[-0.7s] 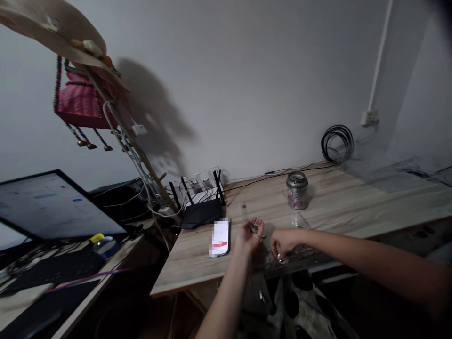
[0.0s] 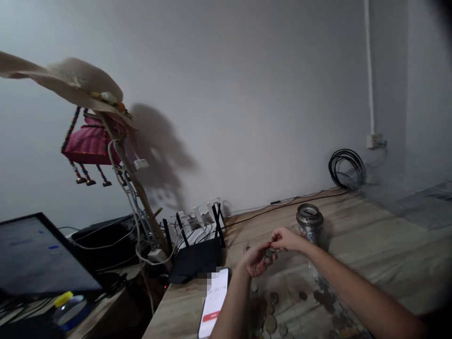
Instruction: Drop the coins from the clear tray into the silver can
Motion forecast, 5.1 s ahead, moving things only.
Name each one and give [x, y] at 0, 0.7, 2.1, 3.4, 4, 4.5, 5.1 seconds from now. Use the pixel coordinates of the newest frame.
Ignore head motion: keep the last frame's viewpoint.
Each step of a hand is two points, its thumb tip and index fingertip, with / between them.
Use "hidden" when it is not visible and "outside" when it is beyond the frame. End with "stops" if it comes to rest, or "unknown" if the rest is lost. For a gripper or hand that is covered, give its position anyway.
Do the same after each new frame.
handful of coins: [267, 255] [267, 254] [259, 249] [262, 255] [269, 259] stops
silver coin: hidden hidden [259, 242] [265, 244] [273, 249] [309, 210] hidden
left hand: [272, 244]/[277, 251] [267, 243]/[273, 247] [259, 242]/[262, 240] [266, 244]/[269, 243] [273, 249]/[278, 248] [271, 253]/[273, 247] [272, 244]/[270, 250]
right hand: [272, 247]/[272, 246] [276, 235]/[276, 235] unknown

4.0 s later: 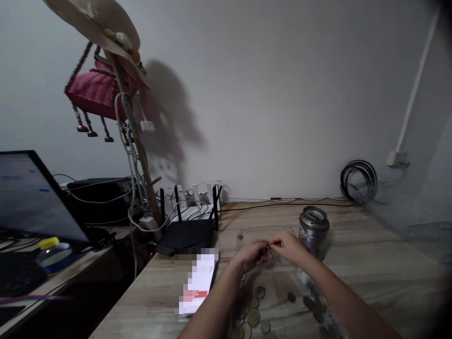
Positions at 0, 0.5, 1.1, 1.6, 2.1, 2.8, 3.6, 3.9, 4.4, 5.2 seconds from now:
silver coin: [269, 244] [315, 214] hidden hidden hidden hidden hidden hidden hidden hidden
silver coin: hidden hidden [270, 242] [298, 213] [316, 211] hidden hidden hidden hidden hidden
left hand: [269, 244]/[274, 244] [266, 247]/[268, 242] [269, 239]/[266, 245] [264, 249]/[270, 242] [267, 250]/[271, 242] [269, 246]/[270, 237] [266, 248]/[269, 239] [267, 247]/[267, 237] [270, 243]/[274, 242] [269, 244]/[268, 244]
right hand: [270, 245]/[269, 252] [315, 211]/[316, 214] [285, 227]/[282, 224] [298, 215]/[296, 215] [316, 210]/[316, 212] [269, 246]/[266, 251] [314, 213]/[313, 214] [307, 212]/[302, 208] [272, 241]/[268, 242] [316, 213]/[315, 211]

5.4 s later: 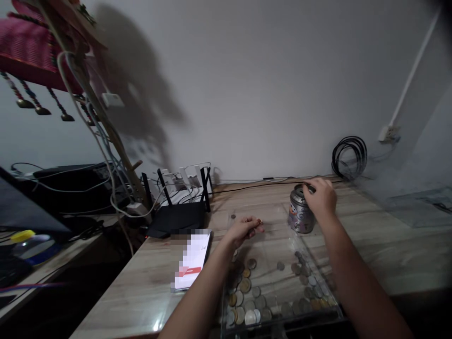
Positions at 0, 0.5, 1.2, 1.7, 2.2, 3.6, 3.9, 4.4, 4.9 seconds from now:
gold coin: [261, 222] [261, 222] [306, 189] hidden hidden hidden hidden hidden hidden
left hand: [262, 220]/[259, 226] [261, 219]/[259, 227] [256, 230]/[260, 220] [258, 226]/[257, 213] [262, 224]/[263, 216] [250, 207]/[264, 213] [253, 211]/[261, 214] [256, 224]/[258, 225] [254, 252]/[255, 246]
right hand: [304, 186]/[302, 184] [261, 224]/[256, 223] [308, 190]/[307, 190] [268, 210]/[263, 210] [266, 215]/[264, 217] [265, 212]/[266, 215] [308, 187]/[309, 189] [304, 187]/[301, 184] [266, 231]/[262, 226]

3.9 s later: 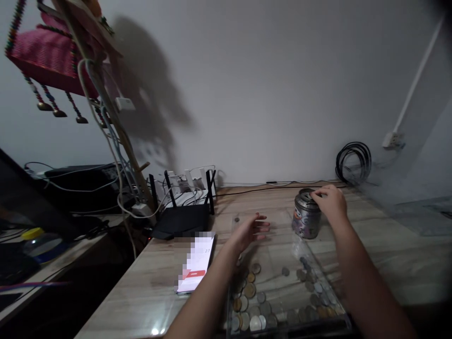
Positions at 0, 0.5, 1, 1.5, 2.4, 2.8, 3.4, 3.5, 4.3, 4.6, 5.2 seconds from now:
handful of coins: hidden hidden hidden hidden hidden [258, 286] [250, 270] [248, 268] [259, 230] [257, 235] [254, 230]
left hand: [258, 214]/[266, 218] [261, 228]/[262, 229] [258, 256]/[260, 250] [254, 328]/[263, 321] [253, 323]/[262, 317] [265, 259]/[268, 273] [252, 256]/[254, 259] [251, 255]/[253, 257] [265, 216]/[271, 228] [263, 228]/[268, 228] [259, 223]/[262, 224]
right hand: [313, 192]/[314, 194] [309, 191]/[306, 188] [270, 235]/[267, 230] [276, 323]/[264, 302] [286, 314]/[277, 311] [268, 261]/[262, 255] [329, 311]/[322, 314] [329, 311]/[322, 314] [265, 226]/[259, 222] [281, 203]/[278, 203] [312, 194]/[310, 194]

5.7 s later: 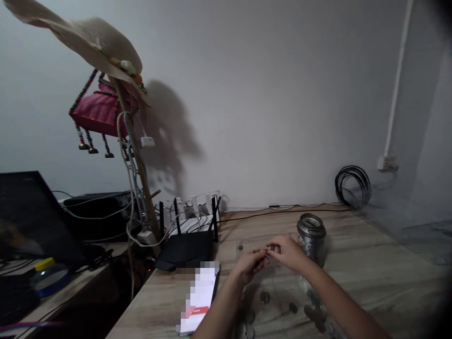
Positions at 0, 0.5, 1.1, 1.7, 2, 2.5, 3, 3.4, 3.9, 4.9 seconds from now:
gold coin: hidden hidden hidden hidden hidden [266, 248] [306, 216] [311, 218] hidden hidden
left hand: [268, 250]/[268, 255] [266, 257]/[268, 252] [267, 254]/[267, 247] [266, 260]/[269, 251] [267, 257]/[266, 250] [267, 254]/[267, 241] [265, 261]/[267, 250] [266, 258]/[267, 250] [269, 257]/[269, 247] [261, 244]/[269, 250]
right hand: [269, 250]/[266, 248] [311, 219]/[309, 219] [285, 231]/[280, 229] [305, 218]/[303, 217] [313, 220]/[313, 220] [269, 248]/[265, 247] [308, 218]/[305, 217] [313, 220]/[312, 219] [275, 243]/[269, 243] [307, 216]/[305, 213]

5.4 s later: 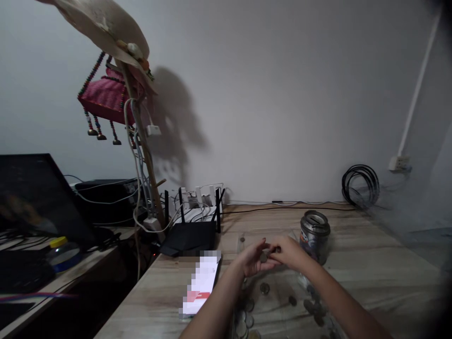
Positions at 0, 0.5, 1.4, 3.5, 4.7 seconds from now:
left hand: [266, 239]/[275, 247] [261, 237]/[270, 242] [257, 228]/[274, 235] outside [283, 299]/[287, 301]
right hand: [270, 254]/[268, 257] [319, 217]/[319, 219] unknown

